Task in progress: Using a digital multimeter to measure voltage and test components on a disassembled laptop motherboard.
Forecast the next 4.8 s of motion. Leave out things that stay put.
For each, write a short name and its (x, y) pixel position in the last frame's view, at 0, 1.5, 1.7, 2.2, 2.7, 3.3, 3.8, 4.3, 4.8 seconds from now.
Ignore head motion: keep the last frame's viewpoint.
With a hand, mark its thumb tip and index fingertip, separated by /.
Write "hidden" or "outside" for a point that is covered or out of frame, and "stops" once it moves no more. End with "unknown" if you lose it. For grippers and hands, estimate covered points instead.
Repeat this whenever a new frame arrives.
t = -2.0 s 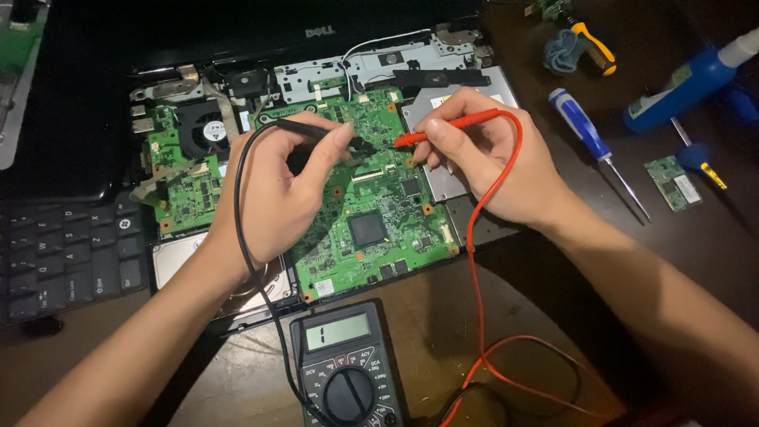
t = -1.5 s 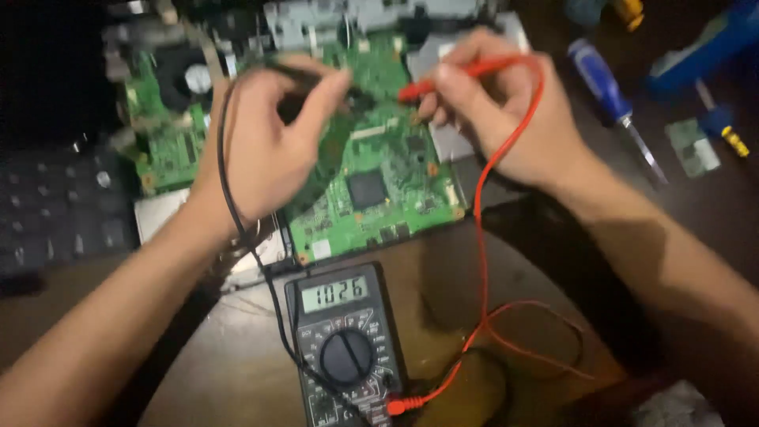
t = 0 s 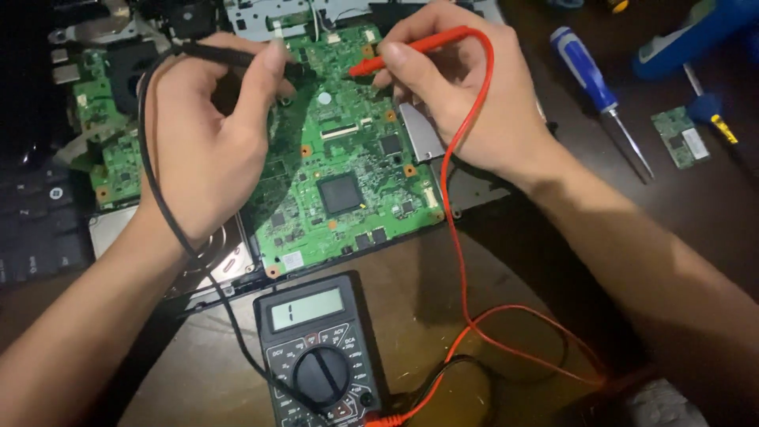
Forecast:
black multimeter probe: (240, 58) (258, 69) (257, 70) (256, 67) (258, 67) (267, 72) stops
left hand: (276, 49)/(288, 98) (297, 61)/(308, 101) (296, 59)/(308, 100) (295, 57)/(307, 100) (296, 59)/(309, 89) (305, 65)/(313, 75) stops

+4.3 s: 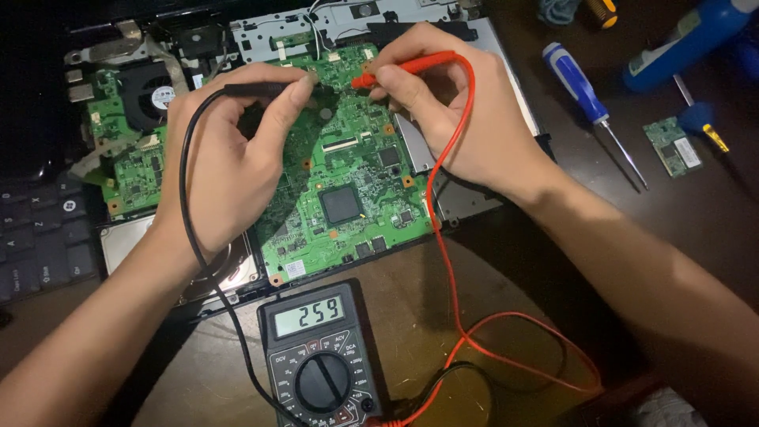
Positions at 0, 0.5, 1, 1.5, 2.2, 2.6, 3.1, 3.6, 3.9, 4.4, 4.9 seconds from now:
red multimeter probe: (404, 68) (406, 67) (406, 63) (401, 67) (402, 69) (401, 72) (404, 74) (409, 65) (416, 61) stops
left hand: (307, 82)/(314, 93) (307, 80)/(314, 93) (307, 79)/(313, 96) (301, 78)/(317, 89) (300, 80)/(314, 91) (300, 79)/(312, 94) (300, 80)/(313, 97) (300, 79)/(310, 98) (299, 77)/(312, 94) (308, 86)/(322, 82) (313, 91)/(329, 85)
right hand: (378, 72)/(367, 74) (378, 70)/(368, 75) (380, 67)/(371, 73) (377, 69)/(365, 79) (378, 74)/(364, 71) (379, 73)/(365, 71) (380, 73)/(357, 79) (387, 65)/(367, 71) (395, 52)/(377, 73) stops

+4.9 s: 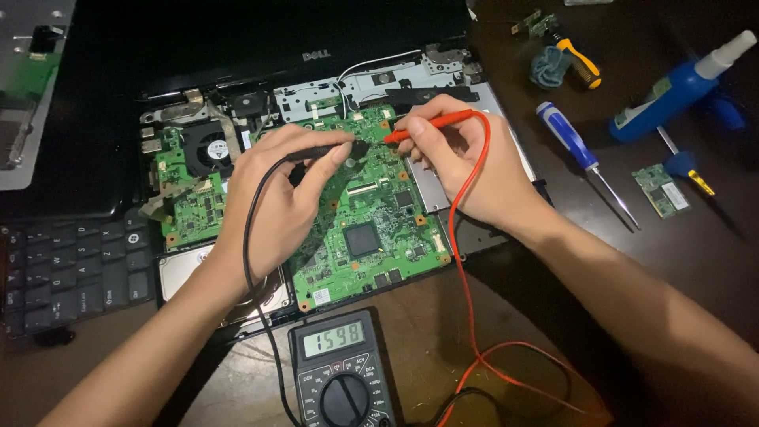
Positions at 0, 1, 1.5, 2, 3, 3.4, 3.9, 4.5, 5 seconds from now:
black multimeter probe: (320, 151) (328, 106) (329, 108) (332, 109) (332, 112) (332, 112) (325, 107) stops
red multimeter probe: (431, 125) (437, 109) (435, 113) (444, 104) (421, 126) (417, 130) (433, 110) (427, 114) (427, 114)
left hand: (344, 150)/(355, 143) (354, 105)/(358, 113) (354, 104)/(356, 135) (356, 107)/(365, 110) (354, 110)/(363, 108) (354, 110)/(362, 108) (346, 104)/(356, 109) stops
right hand: (409, 122)/(398, 134) (419, 110)/(407, 111) (418, 114)/(405, 115) (426, 100)/(413, 108) (406, 126)/(397, 123) (403, 129)/(396, 122) (415, 110)/(402, 112) (414, 113)/(398, 107) (412, 114)/(397, 107)

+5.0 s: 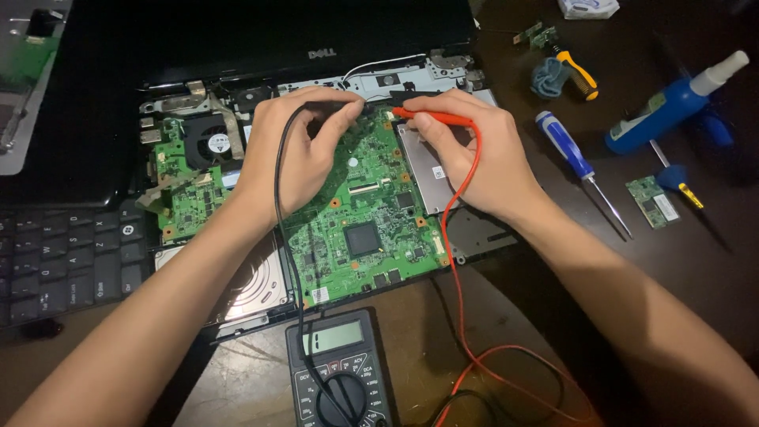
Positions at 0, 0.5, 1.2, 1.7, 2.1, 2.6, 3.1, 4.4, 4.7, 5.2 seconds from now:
black multimeter probe: (334, 106) (331, 104) (333, 106) (298, 86) (302, 96) (312, 94) stops
red multimeter probe: (433, 116) (432, 119) (431, 119) (430, 119) (419, 130) (414, 137) stops
left hand: (357, 104)/(364, 107) (354, 100)/(360, 109) (357, 104)/(362, 114) (325, 76)/(338, 118) (334, 88)/(331, 146) (336, 89)/(328, 140) stops
right hand: (419, 116)/(403, 108) (418, 119)/(401, 113) (417, 117)/(399, 114) (416, 118)/(399, 112) (404, 134)/(389, 121) (401, 142)/(388, 121) stops

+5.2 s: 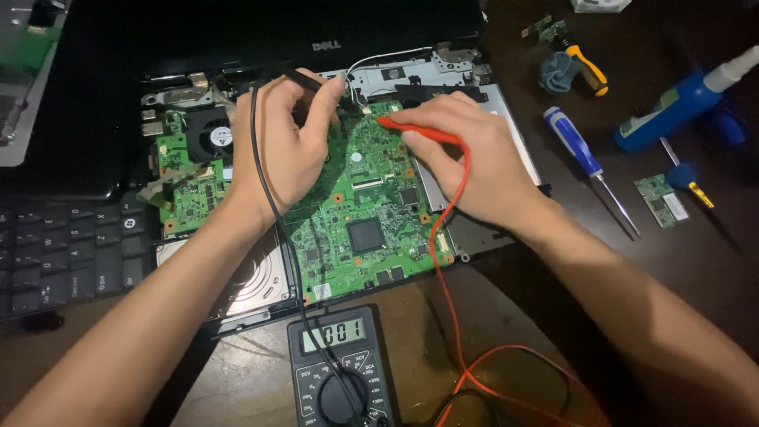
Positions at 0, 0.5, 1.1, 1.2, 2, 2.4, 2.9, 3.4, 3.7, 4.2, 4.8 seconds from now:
black multimeter probe: (314, 85) (321, 91) (340, 99) (339, 99) (333, 94) (331, 93) (232, 75) (133, 232) (184, 263) (105, 237) (109, 231)
red multimeter probe: (420, 130) (431, 123) (428, 126) (428, 125) (425, 128) (426, 128) (431, 120) (381, 181) (354, 208) (341, 193) (258, 161)
left hand: (339, 81)/(332, 131) (345, 88)/(338, 133) (359, 97)/(353, 117) (358, 97)/(351, 120) (354, 92)/(345, 128) (353, 92)/(349, 125) (266, 57)/(288, 108) (164, 218)/(206, 252) (211, 254)/(241, 273) (139, 222)/(164, 213) (134, 220)/(166, 223)
right hand: (404, 135)/(391, 118) (417, 122)/(404, 117) (411, 128)/(396, 120) (410, 127)/(396, 119) (409, 131)/(394, 119) (411, 129)/(392, 117) (413, 123)/(398, 115) (354, 204)/(344, 180) (337, 212)/(326, 229) (323, 192)/(314, 220) (235, 166)/(240, 174)

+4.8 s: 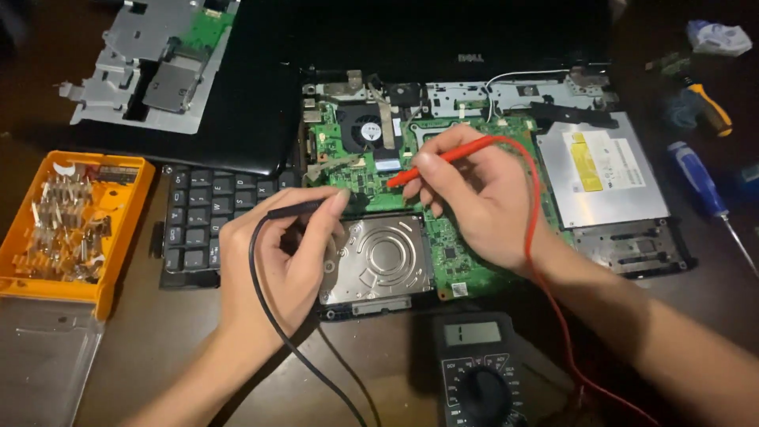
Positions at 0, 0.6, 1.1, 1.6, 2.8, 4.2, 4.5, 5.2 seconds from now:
black multimeter probe: (311, 206) (268, 198) (266, 195) (269, 196) (274, 195) (276, 199) stops
red multimeter probe: (442, 159) (425, 183) (411, 195) stops
left hand: (341, 199)/(350, 205) (291, 181)/(299, 207) (294, 185)/(300, 215) (295, 183)/(304, 196) (302, 185)/(304, 200) (303, 188)/(301, 205) stops
right hand: (423, 161)/(417, 169) (404, 190)/(386, 186) (393, 204)/(375, 193) (393, 209)/(373, 197) (388, 209)/(373, 197) (391, 206)/(377, 199) stops

